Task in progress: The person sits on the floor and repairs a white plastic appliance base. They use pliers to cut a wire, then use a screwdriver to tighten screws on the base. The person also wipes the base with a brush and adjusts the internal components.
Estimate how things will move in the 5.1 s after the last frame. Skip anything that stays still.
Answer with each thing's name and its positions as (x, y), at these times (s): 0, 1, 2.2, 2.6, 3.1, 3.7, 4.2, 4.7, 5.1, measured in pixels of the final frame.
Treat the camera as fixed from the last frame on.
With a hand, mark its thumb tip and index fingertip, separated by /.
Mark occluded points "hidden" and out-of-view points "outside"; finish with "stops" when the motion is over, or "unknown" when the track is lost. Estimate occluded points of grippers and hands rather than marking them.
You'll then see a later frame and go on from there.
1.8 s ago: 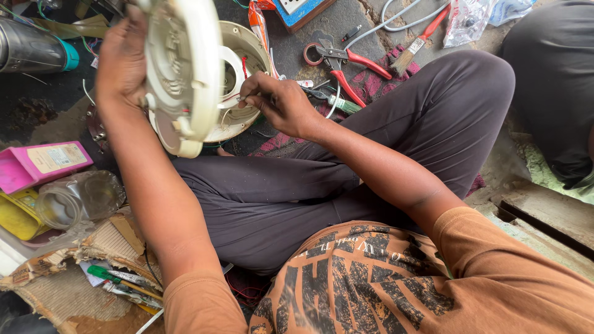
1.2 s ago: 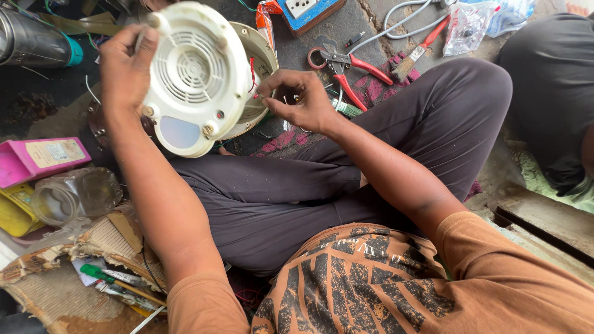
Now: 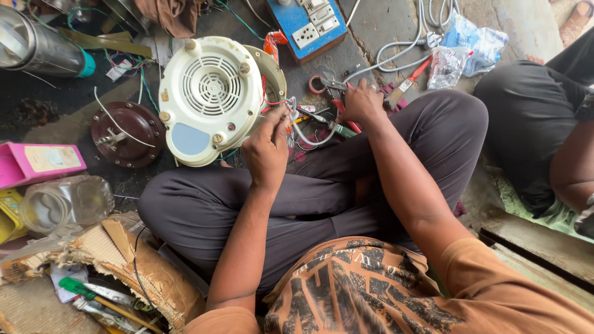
red-handled pliers: (340, 96) (315, 128) (321, 133) (323, 133) (325, 132) stops
thin red appliance wire: (277, 104) (278, 121) (279, 125) stops
left hand: (283, 123)/(281, 111) (284, 131)/(281, 122) (289, 140)/(285, 133) (291, 141)/(287, 134) (294, 141)/(289, 135) (297, 142)/(293, 133) (296, 142)/(292, 133) (292, 136)/(294, 130) (291, 137)/(293, 127)
right hand: (338, 117)/(349, 95) (322, 138)/(325, 131) (332, 143)/(334, 136) (335, 145)/(337, 136) (336, 144)/(337, 136) (340, 143)/(339, 134) (343, 143)/(343, 135) stops

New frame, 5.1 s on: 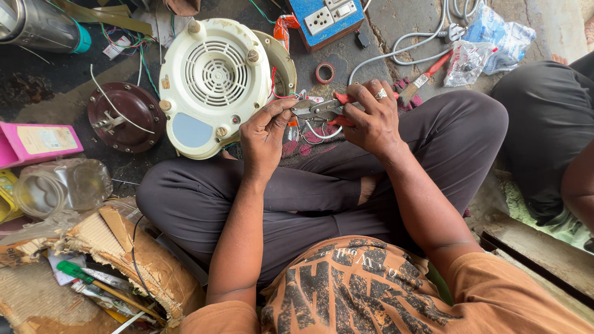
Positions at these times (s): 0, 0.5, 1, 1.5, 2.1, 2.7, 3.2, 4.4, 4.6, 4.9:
white vented appliance base cover: (214, 85) (214, 85) (214, 85) (217, 85) (200, 74) (212, 66) (214, 68) (223, 70) (225, 70) (216, 69)
red-handled pliers: (332, 109) (333, 111) (352, 91) (359, 94) stops
thin red appliance wire: (283, 97) (284, 98) (282, 98) (282, 98) (268, 103) (264, 101) (264, 104) (274, 105) (275, 105) (287, 102)
left hand: (291, 111)/(293, 100) (291, 111)/(294, 101) (240, 99)/(231, 96) (187, 41)/(167, 43) (136, 37)/(151, 32) (172, 19)/(181, 13) (177, 21)/(183, 14) (202, 28)/(196, 24) (204, 30)/(196, 26) (180, 28)/(184, 24)
right hand: (344, 122)/(350, 114) (346, 123)/(351, 114) (352, 105)/(360, 92) (284, 137)/(285, 120) (270, 112)/(269, 104) (273, 104)/(270, 92) (273, 105)/(270, 97) (278, 104)/(274, 100) (278, 104)/(276, 99) (306, 87)/(304, 82)

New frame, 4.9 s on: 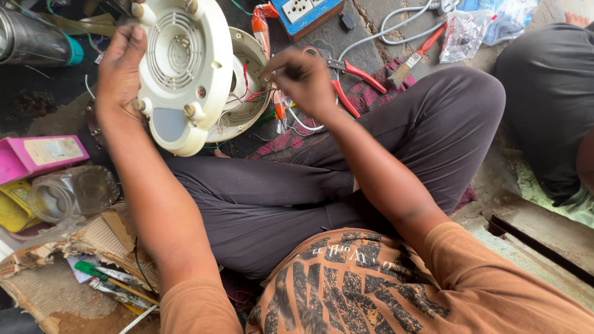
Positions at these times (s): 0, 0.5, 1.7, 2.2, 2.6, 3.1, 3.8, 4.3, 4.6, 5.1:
thin red appliance wire: (252, 95) (252, 95) (229, 100) (227, 96) (227, 91) (229, 92) (230, 81) (231, 82) (228, 78) (225, 82)
left hand: (137, 30)/(143, 26) (138, 30)/(146, 27) (135, 25)/(157, 24) (134, 28)/(151, 28) (134, 24)/(152, 19) (148, 26)/(151, 20) (151, 27)/(152, 25) (148, 27)/(153, 22) (150, 31)/(158, 28) (150, 35)/(156, 36)
right hand: (269, 76)/(266, 71) (284, 125)/(275, 121) (234, 104)/(234, 97) (233, 100)/(233, 94) (232, 96)/(234, 89) (230, 97)/(230, 89) (233, 88)/(231, 83) (231, 90)/(231, 86) (229, 85)/(232, 82) (229, 90)/(229, 86)

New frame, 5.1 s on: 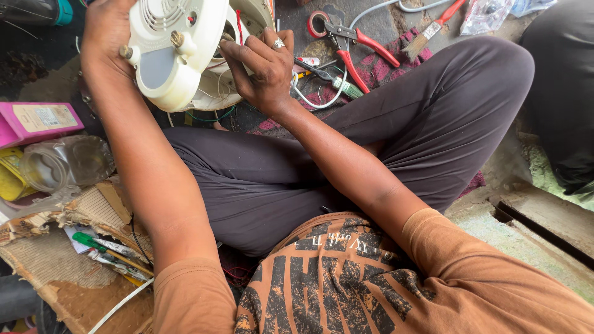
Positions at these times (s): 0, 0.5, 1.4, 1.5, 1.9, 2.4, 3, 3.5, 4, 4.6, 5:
white vented appliance base cover: (178, 28) (178, 25) (179, 21) (177, 21) (173, 30) (171, 30) (174, 30) (178, 29) (188, 31) (178, 33) (190, 36)
thin red appliance wire: (221, 45) (221, 42) (221, 34) (221, 32) (219, 40) (219, 41) (221, 38) (221, 34) (232, 36) (235, 44) (234, 53)
left hand: outside outside outside outside outside outside outside outside outside (165, 14)/outside (209, 66)/outside
right hand: (225, 53)/(224, 48) (224, 54)/(223, 46) (221, 42)/(222, 37) (222, 41)/(223, 37) (221, 46)/(222, 38) (225, 46)/(225, 41) (223, 49)/(222, 38) (223, 46)/(221, 37) (232, 48)/(231, 42) (233, 57)/(231, 49) (234, 67)/(232, 59)

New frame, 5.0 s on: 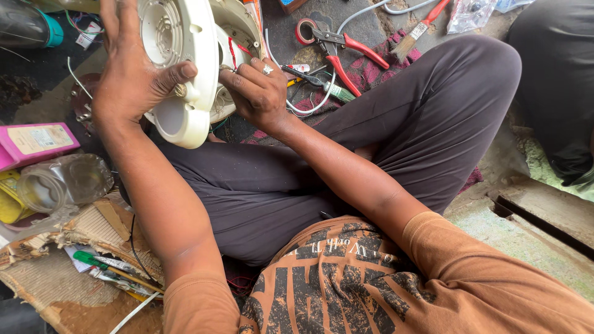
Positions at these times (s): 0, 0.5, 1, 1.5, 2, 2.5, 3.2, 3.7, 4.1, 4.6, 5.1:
white vented appliance base cover: (179, 56) (183, 58) (193, 50) (197, 57) (200, 57) (178, 48) (191, 56) (196, 54) (193, 53) (188, 42) (180, 37)
cream round appliance housing: (232, 48) (232, 48) (232, 48) (232, 48) (232, 48) (232, 48) (232, 48) (232, 48) (184, 103) (170, 102) (159, 100)
thin red appliance wire: (223, 70) (222, 73) (242, 76) (259, 76) hidden hidden hidden hidden hidden hidden hidden
left hand: (199, 84)/outside (205, 76)/outside (226, 94)/outside (212, 69)/outside (175, 34)/(140, 9) (110, 9)/outside (135, 9)/outside (158, 0)/outside (138, 93)/(134, 88) (153, 76)/(135, 76) (127, 54)/(109, 51)
right hand: (224, 83)/(222, 75) (222, 85)/(218, 79) (233, 95)/(239, 85) (277, 82)/(272, 80) (252, 17)/outside (253, 15)/outside (250, 8)/(242, 0) (255, 78)/outside (253, 79)/(224, 11) (240, 56)/(227, 5) (245, 68)/(230, 11)

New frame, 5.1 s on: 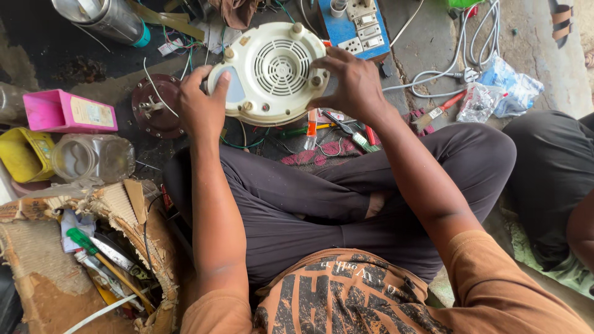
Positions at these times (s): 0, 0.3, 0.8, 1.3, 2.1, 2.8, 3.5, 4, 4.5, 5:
white vented appliance base cover: (271, 73) (269, 74) (267, 74) (266, 74) (262, 67) (265, 76) (260, 83) stops
cream round appliance housing: (275, 109) (271, 110) (267, 110) (264, 109) (259, 107) (264, 112) (256, 118) (257, 114) (256, 115) (260, 118)
left hand: (225, 74)/(210, 68) (228, 77)/(210, 68) (221, 76)/(205, 62) (217, 73)/(204, 61) (203, 64)/(192, 56) (217, 79)/(208, 79) (203, 81)/(205, 75) (221, 84)/(204, 74) (222, 81)/(201, 76) (233, 83)/(208, 81)
right hand: (311, 108)/(315, 66) (309, 112)/(312, 70) (301, 116)/(308, 73) (297, 116)/(306, 73) (290, 111)/(308, 81) (305, 117)/(315, 35) (299, 124)/(310, 43) (299, 123)/(308, 44) (294, 131)/(312, 42) (307, 120)/(310, 48)

